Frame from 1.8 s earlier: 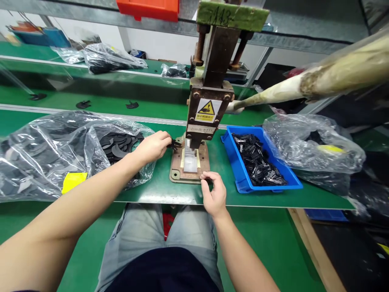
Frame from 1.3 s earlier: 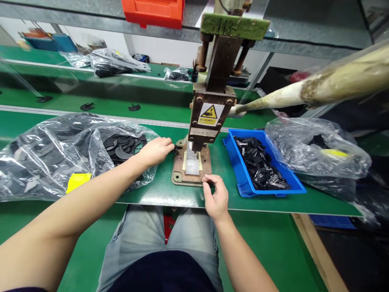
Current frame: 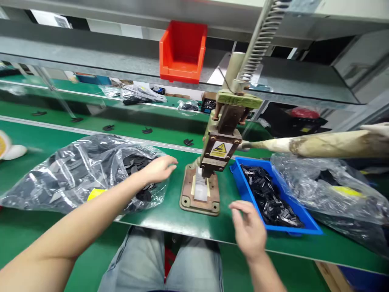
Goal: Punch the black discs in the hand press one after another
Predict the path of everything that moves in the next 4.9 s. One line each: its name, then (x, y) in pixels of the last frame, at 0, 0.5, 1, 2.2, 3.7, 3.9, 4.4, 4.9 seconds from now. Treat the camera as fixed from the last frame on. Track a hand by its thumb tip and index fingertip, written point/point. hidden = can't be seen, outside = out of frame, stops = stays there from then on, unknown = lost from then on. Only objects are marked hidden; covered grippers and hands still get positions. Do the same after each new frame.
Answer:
hand press lever: (316, 146) (316, 146) (316, 146) (316, 146) (318, 146) (313, 151) (254, 193) (252, 187)
small black plastic holder: hidden hidden hidden (285, 193) (201, 182) stops
left hand: (177, 166)/(180, 164) (175, 203)/(180, 200) (174, 205)/(181, 201) (174, 206)/(178, 204) (194, 182)/(196, 181) (195, 183)/(199, 183) (196, 183)/(199, 184) (157, 168)/(153, 165)
right hand: (238, 212)/(236, 207) (263, 209)/(264, 196) (265, 206)/(265, 200) (280, 197)/(283, 185) (244, 200)/(243, 193) (282, 182)/(265, 175) (247, 218)/(249, 222) (252, 226)/(247, 226)

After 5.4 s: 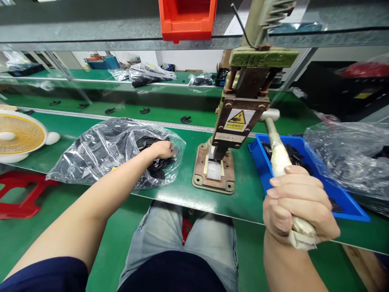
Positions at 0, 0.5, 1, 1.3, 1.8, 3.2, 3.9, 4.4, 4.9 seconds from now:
black crescent disc: (174, 151) (185, 148) (200, 152) (208, 156) (210, 157) (212, 161) stops
black crescent disc: hidden hidden hidden hidden hidden (176, 164) (194, 153) (205, 154) (206, 155)
left hand: (175, 157)/(171, 151) (182, 152)/(185, 146) (198, 155)/(194, 157) (210, 156)/(203, 158) (215, 161)/(210, 160) (174, 164)/(173, 159) (194, 158)/(189, 156) (210, 157)/(202, 156) (210, 157)/(203, 157)

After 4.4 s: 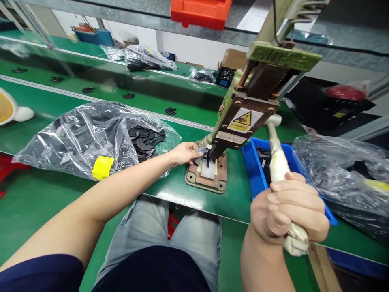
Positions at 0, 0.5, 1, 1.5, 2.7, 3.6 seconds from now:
hand press lever: (279, 166) (278, 166) (278, 166) hidden outside outside
small black plastic holder: (210, 159) (210, 159) (210, 159) (208, 160) (208, 188) (187, 149)
black crescent disc: (208, 160) (208, 160) (208, 160) (205, 159) (207, 191) (184, 148)
black crescent disc: (201, 151) (202, 152) (201, 153) (198, 157) (195, 186) (182, 156)
left hand: (206, 155)/(198, 153) (206, 155)/(199, 154) (207, 157)/(199, 154) (206, 155)/(197, 156) (207, 188)/(194, 185) (187, 153)/(181, 156)

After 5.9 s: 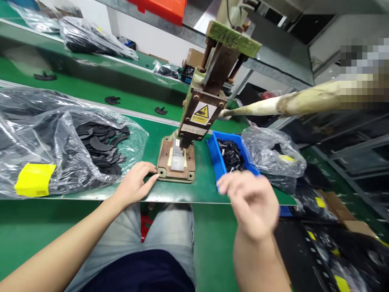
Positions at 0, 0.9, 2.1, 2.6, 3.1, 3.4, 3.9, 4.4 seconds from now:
hand press lever: (304, 101) (304, 101) (304, 101) (304, 101) (304, 101) (304, 101) (304, 101) (270, 143)
small black plastic holder: hidden hidden (176, 193) (171, 199) (184, 202) (180, 198) (175, 150) (179, 150)
left hand: (157, 176)/(157, 173) (158, 172)/(157, 172) (175, 197)/(178, 190) (168, 206)/(172, 197) (184, 203)/(173, 196) (180, 199)/(172, 191) (169, 150)/(169, 150) (173, 151)/(177, 153)
right hand: (233, 196)/(235, 195) (225, 162)/(226, 160) (183, 195)/(182, 190) (179, 195)/(176, 194) (182, 193)/(177, 189) (175, 193)/(173, 179) (259, 141)/(263, 124) (284, 146)/(272, 158)

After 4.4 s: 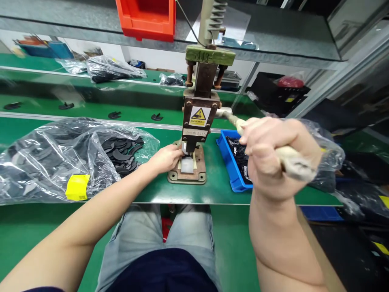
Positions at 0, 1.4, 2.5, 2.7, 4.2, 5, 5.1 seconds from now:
hand press lever: (255, 136) (231, 147) (233, 149) (232, 146) stops
black crescent disc: hidden (147, 146) (182, 153) (182, 153) (185, 156) stops
black crescent disc: hidden hidden hidden hidden (163, 156) (180, 150) (179, 150)
left hand: (180, 156)/(185, 157) (151, 149)/(145, 149) (187, 152)/(180, 152) (188, 154)/(183, 153) (163, 159)/(162, 158) (183, 154)/(176, 155) (183, 153)/(176, 154)
right hand: (262, 137)/(261, 151) (225, 177)/(229, 184) (227, 180)/(229, 185) (228, 178)/(231, 185) (224, 177)/(231, 181) stops

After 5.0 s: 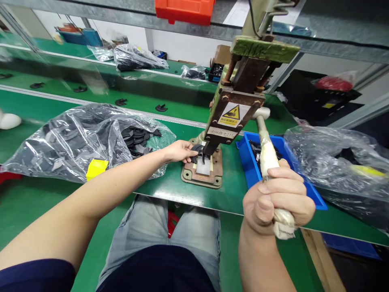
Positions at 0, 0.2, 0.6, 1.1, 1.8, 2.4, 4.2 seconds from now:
hand press lever: (269, 158) (269, 158) (268, 158) (267, 158) (359, 79) outside outside
small black plastic holder: (205, 156) (205, 156) (205, 156) (205, 156) (203, 156) (194, 178) (187, 114)
black crescent disc: (204, 157) (204, 157) (204, 157) (204, 157) (202, 156) (194, 181) hidden
black crescent disc: (198, 150) (197, 149) (198, 152) (198, 150) (195, 153) (183, 176) hidden
left hand: (201, 154)/(193, 154) (200, 154)/(193, 154) (204, 156)/(196, 156) (202, 154)/(195, 154) (201, 152)/(195, 155) (189, 178)/(180, 182) (187, 116)/(187, 118)
right hand: (260, 195)/(266, 202) (262, 195)/(265, 202) (263, 194)/(267, 202) (264, 196)/(266, 202) (362, 130)/outside (187, 181)/(192, 175) (238, 204)/(236, 196)

